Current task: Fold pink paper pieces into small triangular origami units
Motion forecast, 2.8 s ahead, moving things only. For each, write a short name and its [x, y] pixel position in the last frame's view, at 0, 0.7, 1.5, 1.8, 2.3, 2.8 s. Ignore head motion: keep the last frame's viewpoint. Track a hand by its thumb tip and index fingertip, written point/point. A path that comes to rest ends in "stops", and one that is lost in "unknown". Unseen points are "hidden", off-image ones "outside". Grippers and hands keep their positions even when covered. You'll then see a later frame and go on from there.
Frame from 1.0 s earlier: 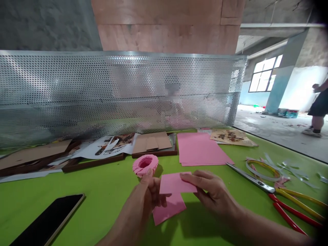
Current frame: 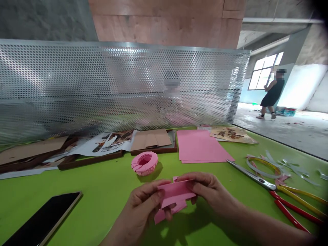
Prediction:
small pink paper piece: [177, 192] [178, 196] [173, 185] [176, 189] [177, 194] [177, 193]
left hand: [168, 191]/[172, 186] [164, 196]/[173, 194] [169, 189]/[166, 176] [173, 194]/[169, 180] [183, 198]/[184, 209] [181, 197]/[184, 205]
right hand: [186, 184]/[180, 186] [192, 189]/[185, 193] [189, 177]/[181, 174] [179, 191]/[179, 197] [178, 201]/[177, 205] [178, 203]/[177, 204]

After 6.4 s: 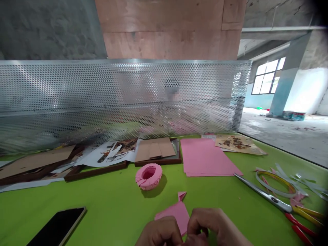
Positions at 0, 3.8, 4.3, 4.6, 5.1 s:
small pink paper piece: [184, 241] [190, 242] [201, 218] [198, 245] [179, 221]
right hand: [189, 241]/outside [192, 217]/[192, 219] [198, 208]/[206, 218] [195, 245]/outside [187, 226]/[184, 225]

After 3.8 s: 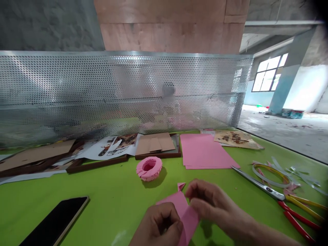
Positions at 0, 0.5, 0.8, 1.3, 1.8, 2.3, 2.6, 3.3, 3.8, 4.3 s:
small pink paper piece: [188, 224] [199, 204] [195, 228] [178, 206] [183, 217] [184, 214] [185, 219] [185, 224] [185, 222] [182, 214]
right hand: [190, 203]/[190, 205] [196, 195]/[204, 204] [193, 228]/[194, 231] [185, 210]/[183, 210] [180, 216]/[185, 221] [184, 214]/[180, 211] [187, 211]/[180, 211] [193, 218]/[181, 219] [194, 217]/[179, 217] [186, 216]/[186, 220]

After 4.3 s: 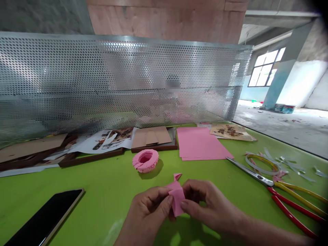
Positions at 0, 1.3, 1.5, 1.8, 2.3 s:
small pink paper piece: [177, 202] [180, 213] [182, 205] [182, 207] [183, 219]
left hand: [184, 197]/[185, 197] [181, 203]/[192, 223] [179, 199]/[187, 213] [178, 200]/[180, 220] [183, 204]/[179, 225]
right hand: [182, 204]/[181, 207] [188, 215]/[192, 221] [187, 208]/[196, 213] [186, 209]/[194, 213] [186, 220]/[191, 224]

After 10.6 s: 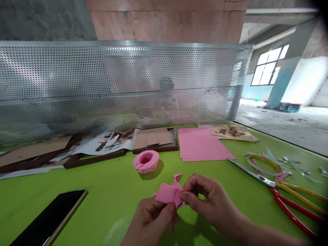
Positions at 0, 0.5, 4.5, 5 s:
right hand: [180, 195]/[186, 202] [180, 194]/[187, 203] [178, 199]/[177, 186] [180, 199]/[181, 212]

